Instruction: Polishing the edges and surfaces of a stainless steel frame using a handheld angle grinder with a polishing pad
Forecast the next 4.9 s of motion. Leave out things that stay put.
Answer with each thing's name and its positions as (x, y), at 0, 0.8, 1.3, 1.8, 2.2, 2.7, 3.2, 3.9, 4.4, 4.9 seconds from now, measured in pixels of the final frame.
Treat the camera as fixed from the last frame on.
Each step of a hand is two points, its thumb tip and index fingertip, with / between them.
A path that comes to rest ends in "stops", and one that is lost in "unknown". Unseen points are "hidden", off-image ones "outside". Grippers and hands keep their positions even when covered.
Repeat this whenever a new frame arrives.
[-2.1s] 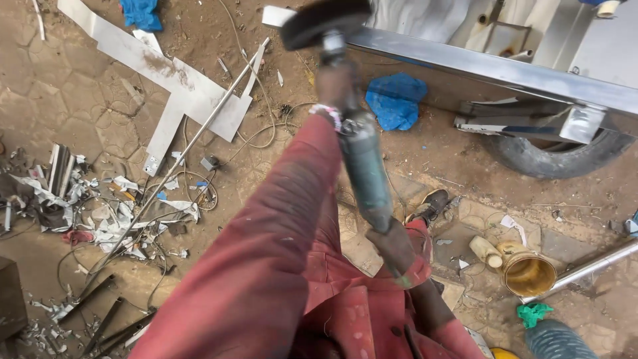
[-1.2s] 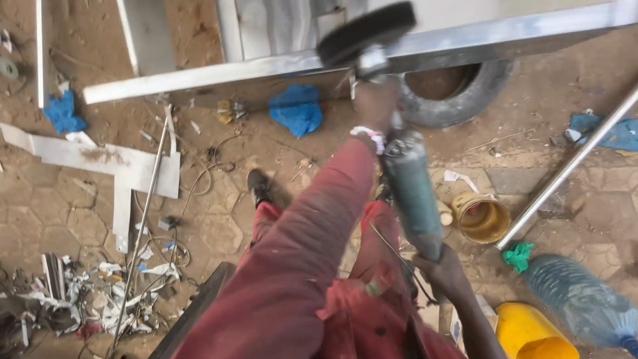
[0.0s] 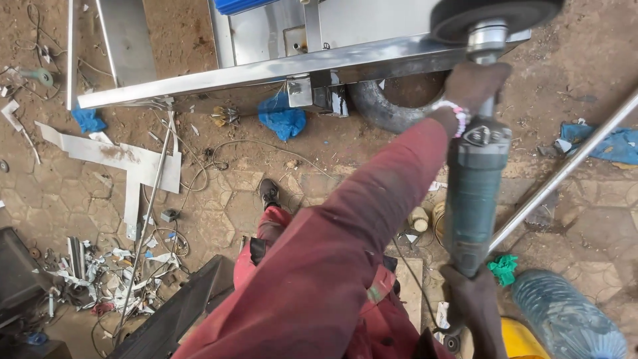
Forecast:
green grinder with black polishing wheel: (480, 148) (506, 154) (355, 150) (225, 148) (131, 155) (145, 146) (161, 148) (238, 149) (465, 145) (380, 150)
left hand: (501, 77)/(496, 85) (526, 82)/(522, 89) (345, 95)/(352, 97) (206, 97)/(209, 104) (128, 112)/(134, 112) (151, 100)/(156, 97) (162, 100)/(169, 98) (244, 93)/(250, 95) (498, 61)/(488, 68) (400, 67)/(400, 83)
right hand: (441, 271)/(445, 281) (454, 277)/(458, 280) (361, 263)/(366, 267) (253, 246)/(270, 244) (150, 242)/(161, 241) (146, 244)/(149, 249) (162, 249)/(165, 254) (227, 259)/(233, 263) (398, 256)/(400, 255) (363, 259)/(368, 266)

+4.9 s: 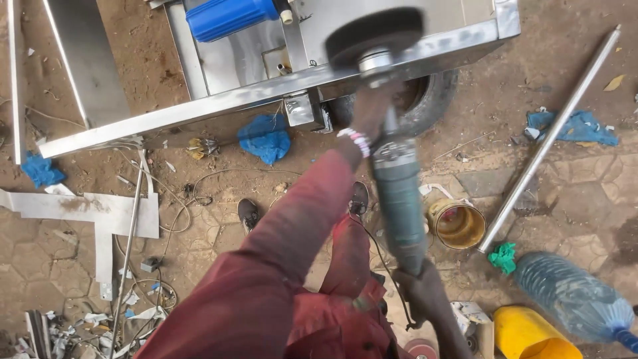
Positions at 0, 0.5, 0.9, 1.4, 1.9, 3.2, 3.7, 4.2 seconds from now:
green grinder with black polishing wheel: (395, 160) (479, 155) (354, 182) (141, 195) (262, 187) (249, 189) (516, 155) (524, 159)
left hand: (405, 76)/(404, 92) (502, 78)/(492, 93) (343, 112)/(337, 113) (116, 161)/(119, 159) (222, 151)/(224, 153) (237, 134)/(237, 137) (534, 82)/(526, 78) (546, 82)/(538, 79)
right hand: (395, 275)/(402, 281) (448, 271)/(452, 273) (378, 286)/(385, 290) (213, 262)/(223, 257) (336, 270)/(335, 273) (284, 289)/(300, 263) (473, 278)/(477, 285) (481, 274)/(488, 281)

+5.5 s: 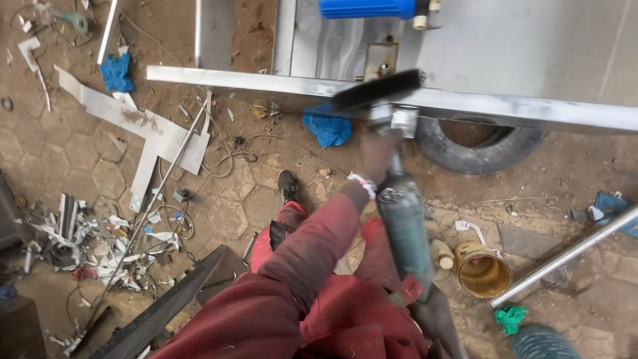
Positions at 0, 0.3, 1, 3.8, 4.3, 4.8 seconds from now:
green grinder with black polishing wheel: (398, 197) (282, 164) (159, 204) outside outside outside
left hand: (403, 138)/(399, 140) (263, 115)/(260, 119) (127, 170)/(128, 174) outside outside outside
right hand: (400, 295)/(407, 295) (326, 253)/(334, 247) (212, 201)/(238, 188) (29, 56)/(27, 4) outside outside

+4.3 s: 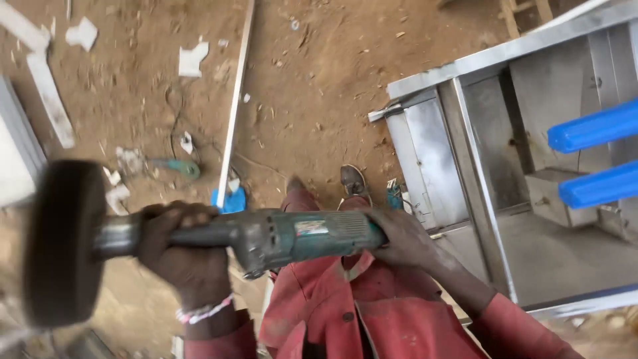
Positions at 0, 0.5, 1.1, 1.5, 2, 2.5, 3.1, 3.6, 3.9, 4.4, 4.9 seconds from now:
green grinder with black polishing wheel: (261, 239) (296, 114) (342, 137) (365, 87) (355, 4) outside outside outside outside outside outside
left hand: (178, 213)/(162, 224) (299, 23)/(289, 24) (392, 96)/(390, 91) (428, 74)/(427, 71) (404, 35)/(404, 42) (402, 45)/(403, 37) (403, 35)/(405, 29) (409, 28)/(412, 27) (357, 44)/(360, 43) (377, 37)/(383, 31) (412, 17)/(418, 18)
right hand: (367, 253)/(359, 211) (312, 222)/(328, 215) (261, 208)/(264, 209) (258, 110)/(258, 117) outside outside outside outside outside outside outside

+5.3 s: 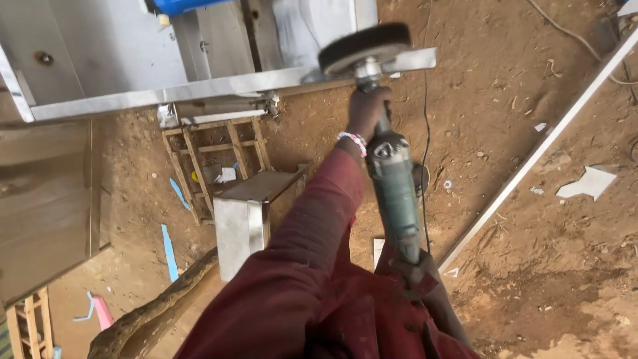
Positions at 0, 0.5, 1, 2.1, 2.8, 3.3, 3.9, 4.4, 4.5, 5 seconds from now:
green grinder with black polishing wheel: (389, 160) (400, 147) (382, 160) (260, 160) (284, 163) (301, 166) (302, 152) (414, 168) (415, 168) (315, 167)
left hand: (393, 95)/(390, 96) (404, 87)/(403, 86) (382, 95)/(377, 93) (234, 112)/(232, 112) (269, 100)/(264, 101) (288, 107)/(287, 111) (299, 97)/(296, 97) (416, 104)/(419, 102) (416, 104)/(417, 104) (294, 111)/(293, 111)
right hand: (401, 279)/(391, 262) (389, 259)/(400, 266) (394, 266)/(408, 272) (314, 241)/(324, 242) (315, 259)/(324, 264) (321, 265)/(332, 271) (318, 263)/(336, 232) (393, 278)/(402, 282) (395, 275)/(406, 280) (354, 258)/(374, 226)

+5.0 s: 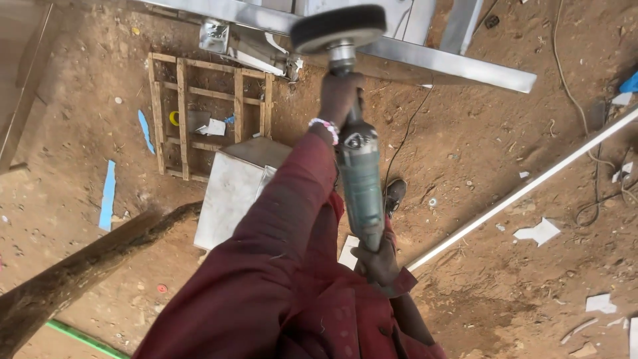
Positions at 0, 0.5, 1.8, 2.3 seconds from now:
green grinder with black polishing wheel: (357, 148) (379, 154) (470, 184) (424, 171)
left hand: (368, 83)/(362, 82) (394, 80)/(389, 83) (514, 124)/(509, 124) (455, 112)/(450, 108)
right hand: (361, 249)/(386, 223) (356, 249)/(366, 259) (413, 270)/(421, 280) (391, 265)/(396, 268)

